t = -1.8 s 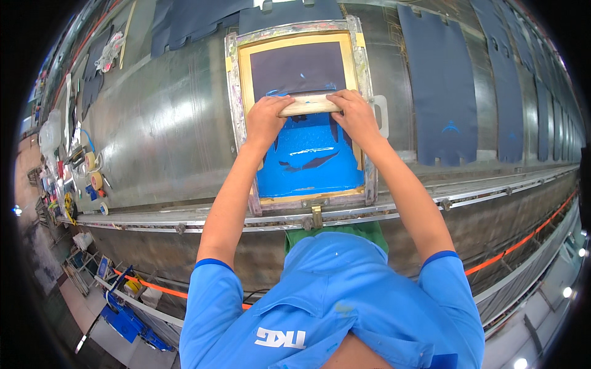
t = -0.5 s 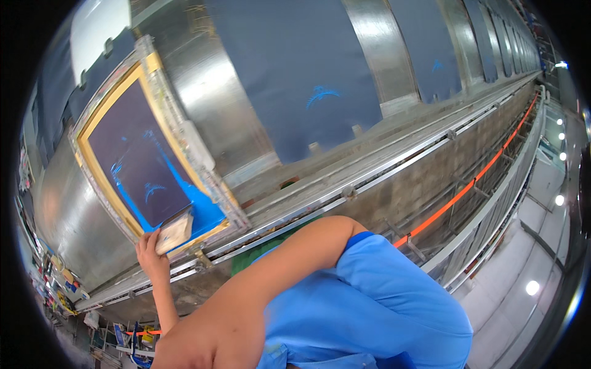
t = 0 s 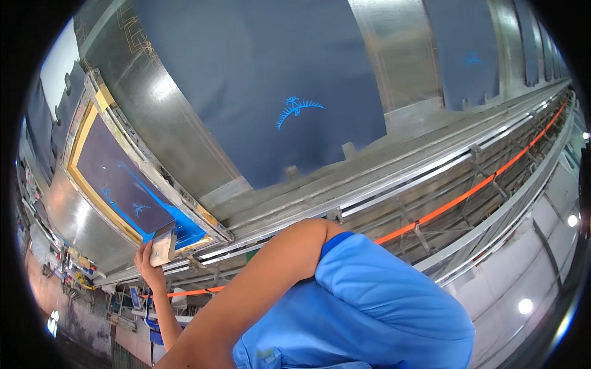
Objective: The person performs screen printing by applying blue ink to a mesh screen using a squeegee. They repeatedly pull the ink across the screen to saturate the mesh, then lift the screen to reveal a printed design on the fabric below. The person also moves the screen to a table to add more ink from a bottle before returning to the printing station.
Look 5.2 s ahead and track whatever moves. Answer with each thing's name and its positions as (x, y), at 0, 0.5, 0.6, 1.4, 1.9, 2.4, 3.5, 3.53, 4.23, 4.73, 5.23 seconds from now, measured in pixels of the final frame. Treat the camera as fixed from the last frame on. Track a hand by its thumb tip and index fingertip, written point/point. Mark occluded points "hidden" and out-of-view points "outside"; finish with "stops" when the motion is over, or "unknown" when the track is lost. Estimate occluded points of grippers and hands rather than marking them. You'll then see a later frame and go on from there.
screen printing frame with blue ink: (129, 180) (129, 180) (129, 180) (129, 180) (129, 180) (137, 181) (115, 186) (110, 188) (149, 289) (165, 302) (158, 308)
wooden squeegee: (163, 245) (164, 252) (164, 250) (167, 242) (170, 231) (192, 249) (126, 233) (125, 236) (183, 311) (196, 313) (185, 314)
left hand: (154, 256)/(147, 242) (156, 258)/(148, 244) (157, 259)/(149, 244) (154, 254)/(146, 241) (159, 250)/(154, 234) (182, 259)/(179, 250) (126, 250)/(129, 230) (125, 254)/(128, 233) (179, 314)/(177, 302) (199, 319)/(200, 309) (186, 319)/(187, 311)

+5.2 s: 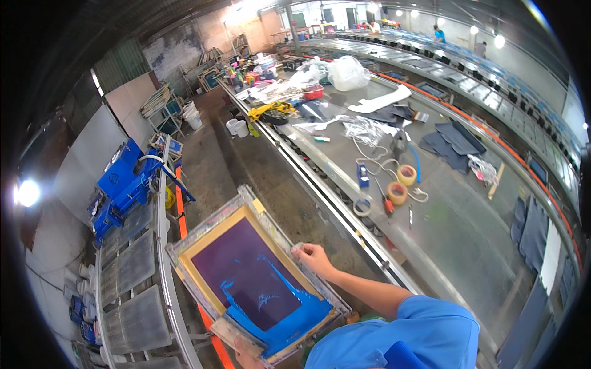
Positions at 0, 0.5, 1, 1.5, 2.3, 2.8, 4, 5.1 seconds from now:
screen printing frame with blue ink: (254, 279) (211, 230) (221, 192) (207, 165) (203, 130) (194, 126) (191, 107) (194, 98)
wooden squeegee: (238, 335) (196, 277) (196, 222) (192, 193) (187, 143) (184, 141) (183, 116) (187, 104)
left hand: (234, 341)/(238, 337) (190, 279)/(199, 280) (190, 219)/(196, 226) (188, 191)/(193, 199) (185, 141)/(187, 148) (182, 138)/(185, 145) (182, 113)/(184, 120) (186, 102)/(187, 107)
right hand: (294, 251)/(301, 259) (231, 198)/(234, 201) (236, 172)/(239, 171) (220, 143)/(225, 147) (217, 116)/(217, 117) (202, 110)/(202, 111) (198, 96)/(199, 97) (201, 89)/(202, 90)

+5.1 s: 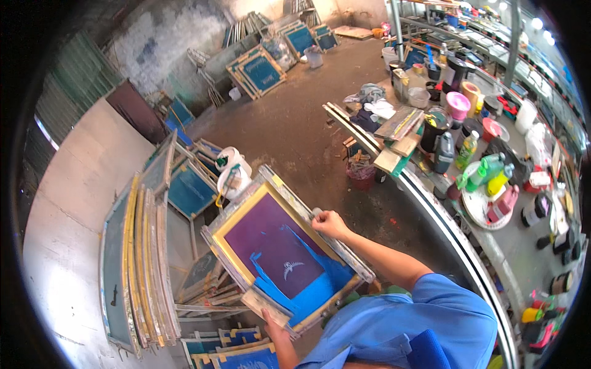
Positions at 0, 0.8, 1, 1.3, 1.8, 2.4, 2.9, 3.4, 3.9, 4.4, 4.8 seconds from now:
screen printing frame with blue ink: (282, 254) (256, 147) (259, 129) (260, 108) (260, 80) (292, 61) (303, 60) (321, 51) (332, 42) (337, 42) (344, 39)
wooden squeegee: (268, 305) (235, 193) (237, 167) (240, 145) (242, 98) (267, 74) (271, 71) (294, 59) (309, 48) (319, 48) (326, 43)
left hand: (262, 310)/(269, 310) (230, 190)/(236, 199) (232, 164)/(237, 173) (239, 145)/(240, 151) (245, 102)/(242, 101) (266, 76)/(267, 77) (269, 69)/(272, 75) (292, 56)/(295, 62) (308, 45)/(310, 50) (317, 45)/(319, 50) (324, 41)/(327, 46)
right hand: (313, 225)/(317, 227) (279, 137)/(281, 135) (277, 119)/(279, 119) (271, 93)/(273, 98) (268, 71)/(269, 72) (303, 53)/(304, 54) (318, 50)/(318, 51) (334, 46)/(334, 48) (343, 39)/(344, 40) (348, 41)/(348, 42) (355, 37)/(356, 38)

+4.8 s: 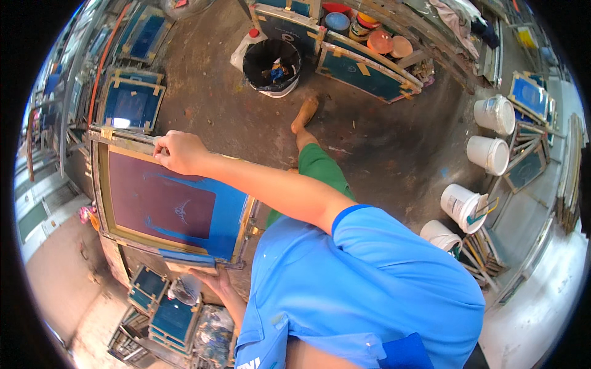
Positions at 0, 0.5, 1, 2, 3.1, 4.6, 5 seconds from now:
screen printing frame with blue ink: (171, 200) (186, 91) (206, 50) (226, 32) (224, 20) stops
wooden squeegee: (189, 263) (159, 172) (159, 99) (191, 30) (208, 31) (195, 15) (195, 5)
clear plastic bottle with white cap: hidden hidden outside outside outside (164, 101) (173, 98)
left hand: (188, 271)/(192, 257) (150, 177)/(159, 173) (149, 102)/(163, 103) (183, 25)/(191, 34) (200, 27)/(200, 35) (188, 14)/(196, 20) (188, 13)/(192, 10)
right hand: (159, 157)/(161, 154) (218, 53)/(221, 55) (266, 40)/(267, 41) (278, 60)/(273, 64) outside (173, 110)/(198, 110) (178, 102)/(205, 107)

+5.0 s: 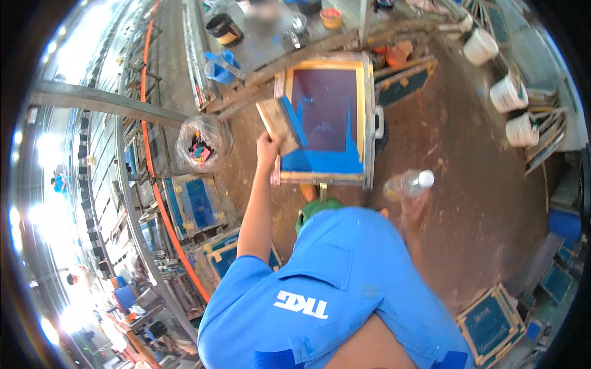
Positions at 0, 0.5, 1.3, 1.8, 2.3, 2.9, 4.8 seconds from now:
wooden squeegee: (281, 125) (286, 102) (289, 125) (303, 131) (344, 135) (288, 141) (347, 139)
clear plastic bottle with white cap: (407, 184) (403, 189) (410, 205) (403, 199) (406, 197) (390, 179) (395, 176)
left hand: (283, 136)/(280, 133) (284, 118)/(276, 118) (284, 142)/(281, 134) (305, 148)/(299, 144) (349, 153)/(342, 147) (295, 156)/(286, 157) (348, 153)/(341, 148)
right hand: (399, 191)/(416, 177) (393, 195)/(410, 179) (400, 210)/(420, 200) (392, 206)/(411, 188) (394, 205)/(414, 186) (381, 190)/(396, 166) (386, 181)/(404, 164)

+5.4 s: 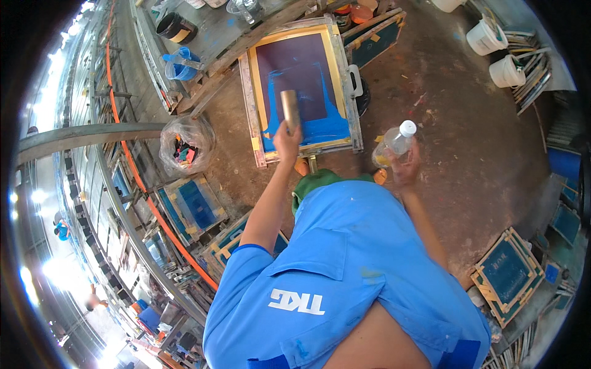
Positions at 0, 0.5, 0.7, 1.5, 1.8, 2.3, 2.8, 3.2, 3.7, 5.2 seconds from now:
wooden squeegee: (291, 112) (296, 115) (258, 122) (265, 116) (292, 111) (308, 134) (309, 156) (275, 127) (305, 152) (247, 136)
clear plastic bottle with white cap: (393, 145) (396, 147) (397, 146) (395, 148) (392, 145) (386, 144) (385, 142) (388, 146) (394, 150) (216, 27)
left hand: (298, 127)/(290, 124) (303, 126)/(293, 127) (269, 134)/(259, 135) (273, 130)/(263, 130) (299, 125)/(288, 124) (295, 145)/(298, 134) (299, 169)/(305, 155) (278, 143)/(276, 139) (310, 154)/(299, 153) (238, 137)/(249, 141)
right hand: (386, 151)/(403, 133) (392, 153)/(406, 135) (391, 151)/(408, 135) (389, 154)/(406, 136) (384, 151)/(400, 132) (378, 152)/(391, 132) (376, 151)/(388, 128) (381, 154)/(394, 132) (385, 159)/(399, 138) (210, 37)/(222, 11)

